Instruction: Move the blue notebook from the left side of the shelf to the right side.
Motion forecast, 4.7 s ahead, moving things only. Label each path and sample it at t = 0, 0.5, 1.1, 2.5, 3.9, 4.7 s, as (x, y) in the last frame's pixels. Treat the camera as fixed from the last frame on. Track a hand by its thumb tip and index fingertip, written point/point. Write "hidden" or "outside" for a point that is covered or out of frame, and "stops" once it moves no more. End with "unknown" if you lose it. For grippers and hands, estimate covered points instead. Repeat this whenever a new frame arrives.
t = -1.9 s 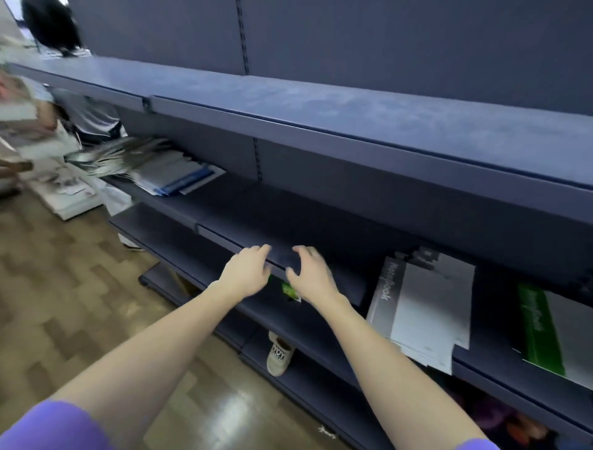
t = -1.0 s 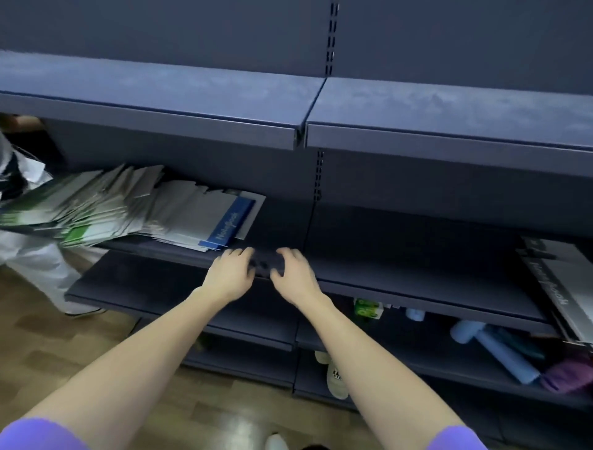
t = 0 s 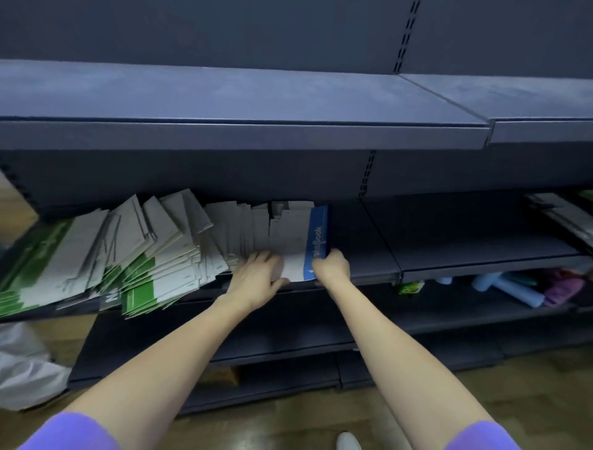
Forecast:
blue and white notebooks: (302, 242) (343, 264) (431, 283) outside outside outside
left hand: (288, 277)/(280, 255) (322, 297)/(310, 281) (402, 291)/(382, 291) outside outside outside
right hand: (318, 261)/(322, 258) (363, 285)/(364, 278) (465, 308)/(461, 300) outside outside outside

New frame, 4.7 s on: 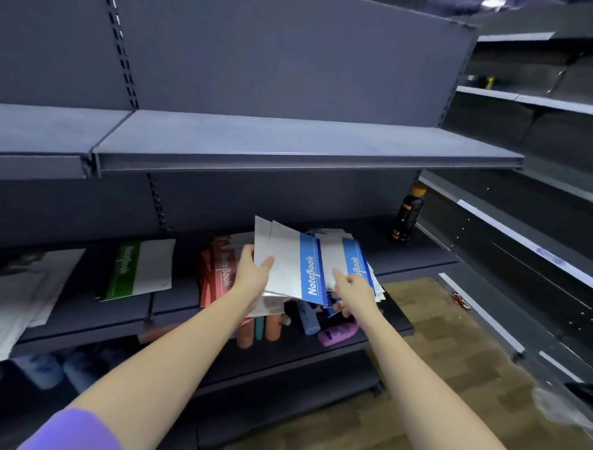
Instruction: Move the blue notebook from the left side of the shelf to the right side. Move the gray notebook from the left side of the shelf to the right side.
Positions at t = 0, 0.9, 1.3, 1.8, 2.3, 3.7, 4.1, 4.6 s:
blue and white notebooks: (292, 263) (289, 260) (315, 266) (330, 272) (313, 271) hidden hidden hidden
left hand: (269, 256)/(263, 250) (265, 252)/(265, 248) (294, 266)/(292, 258) (275, 269)/(282, 263) (221, 305)/(229, 299) outside outside outside
right hand: (335, 272)/(338, 290) (365, 280)/(380, 287) (339, 278)/(347, 283) (358, 286)/(375, 287) (324, 308)/(333, 294) outside outside outside

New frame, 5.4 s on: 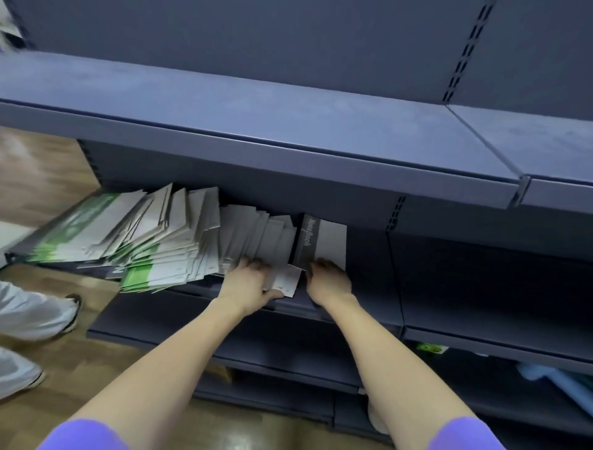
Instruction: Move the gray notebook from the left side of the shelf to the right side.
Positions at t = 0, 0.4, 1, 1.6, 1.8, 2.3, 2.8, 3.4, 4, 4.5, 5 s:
gray and white notebooks: (306, 249) (306, 256) (316, 269) (328, 276) (342, 283) (383, 292) (375, 290) (375, 293) (380, 299) (386, 310) (431, 341)
left hand: (282, 291)/(268, 269) (248, 309)/(253, 287) (280, 341)/(291, 315) (308, 315)/(326, 292) (344, 328)/(361, 301) (412, 345)/(407, 342) (360, 309)/(350, 294) (373, 323)/(354, 297) (367, 327)/(355, 309) (353, 325)/(350, 305) (388, 331)/(369, 320)
right hand: (311, 271)/(312, 266) (323, 297)/(320, 273) (348, 310)/(350, 287) (373, 307)/(374, 292) (421, 314)/(413, 293) (440, 321)/(431, 306) (402, 320)/(403, 306) (416, 331)/(435, 324) (400, 330)/(410, 332) (392, 345)/(400, 332) (452, 394)/(460, 375)

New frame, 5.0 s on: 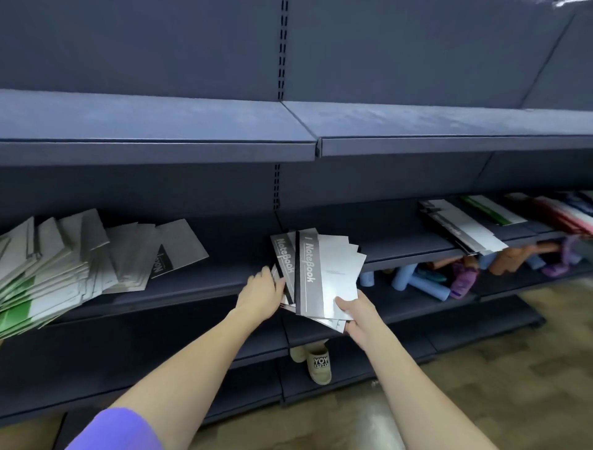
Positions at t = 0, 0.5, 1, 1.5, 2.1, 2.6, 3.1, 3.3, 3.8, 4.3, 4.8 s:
gray and white notebooks: (318, 276) (392, 282) (455, 281) (448, 250) (455, 241) (448, 246) (450, 246) (456, 241) (443, 239) (425, 250) (429, 251)
left hand: (282, 277)/(269, 276) (366, 275)/(361, 277) (440, 278)/(415, 280) (426, 247)/(414, 248) (438, 230)/(412, 234) (443, 242)/(414, 241) (444, 240)/(415, 239) (442, 234)/(413, 236) (429, 234)/(402, 237) (424, 247)/(396, 248) (423, 250)/(398, 248)
right hand: (335, 303)/(338, 290) (407, 312)/(405, 296) (473, 305)/(466, 288) (474, 266)/(477, 263) (478, 246)/(478, 242) (496, 237)/(501, 234) (477, 242)/(479, 248) (467, 249)/(486, 251) (458, 243)/(465, 249) (476, 243)/(470, 236) (494, 246)/(487, 236)

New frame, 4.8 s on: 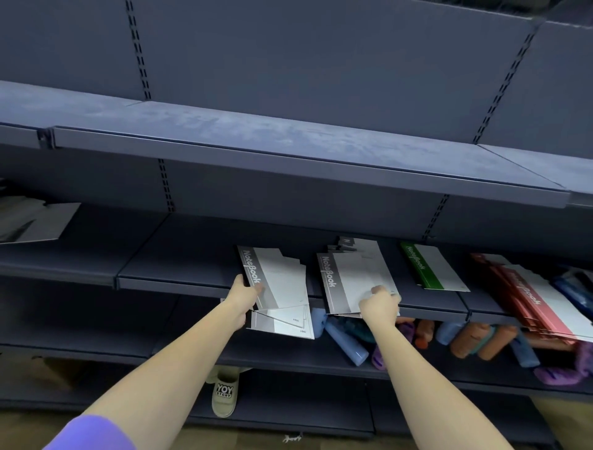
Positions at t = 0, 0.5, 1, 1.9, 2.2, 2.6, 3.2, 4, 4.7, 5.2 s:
gray and white notebooks: (279, 290) (275, 290) (272, 301) (280, 298) (263, 296) (269, 288) (278, 279) (275, 292) (315, 289) (327, 286)
left hand: (261, 287)/(246, 278) (263, 283)/(242, 274) (259, 285)/(245, 277) (262, 287)/(249, 276) (242, 285)/(229, 279) (248, 279)/(236, 268) (257, 272)/(245, 261) (253, 277)/(245, 261) (308, 278)/(295, 266) (306, 276)/(294, 263)
right hand: (369, 307)/(373, 294) (294, 299)/(308, 311) (338, 290)/(338, 285) (290, 307)/(308, 325) (303, 307)/(307, 306) (367, 304)/(374, 303) (289, 288)/(305, 293) (364, 315)/(378, 309) (371, 294)/(375, 298) (388, 291)/(389, 295)

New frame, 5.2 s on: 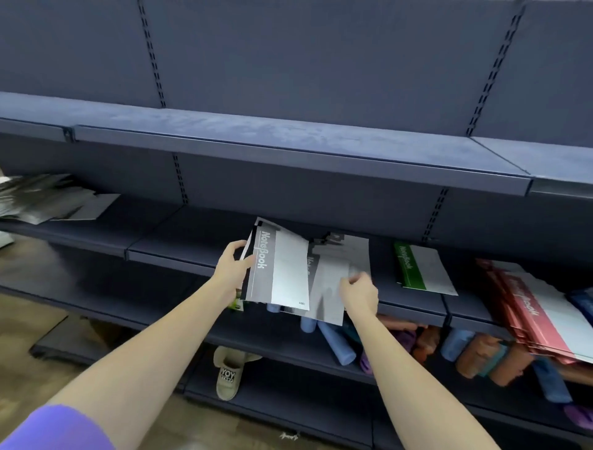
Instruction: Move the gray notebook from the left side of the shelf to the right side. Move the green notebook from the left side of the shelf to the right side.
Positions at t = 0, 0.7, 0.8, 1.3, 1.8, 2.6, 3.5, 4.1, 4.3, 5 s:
gray and white notebooks: (280, 266) (286, 268) (283, 270) (273, 263) (309, 272) (285, 249) (311, 268) (313, 266) (313, 268) (306, 263)
left hand: (258, 255)/(251, 243) (266, 261)/(261, 248) (262, 262)/(257, 249) (247, 256)/(239, 246) (279, 258)/(275, 250) (268, 247)/(270, 236) (284, 263)/(290, 262) (292, 281)/(303, 270) (289, 281)/(300, 266) (183, 257)/(193, 246)
right hand: (346, 280)/(349, 284) (348, 293)/(359, 294) (350, 295)/(362, 294) (344, 292)/(362, 290) (328, 281)/(338, 284) (291, 291)/(293, 259) (332, 288)/(332, 302) (288, 303)/(309, 291) (292, 321)/(297, 295) (198, 272)/(210, 256)

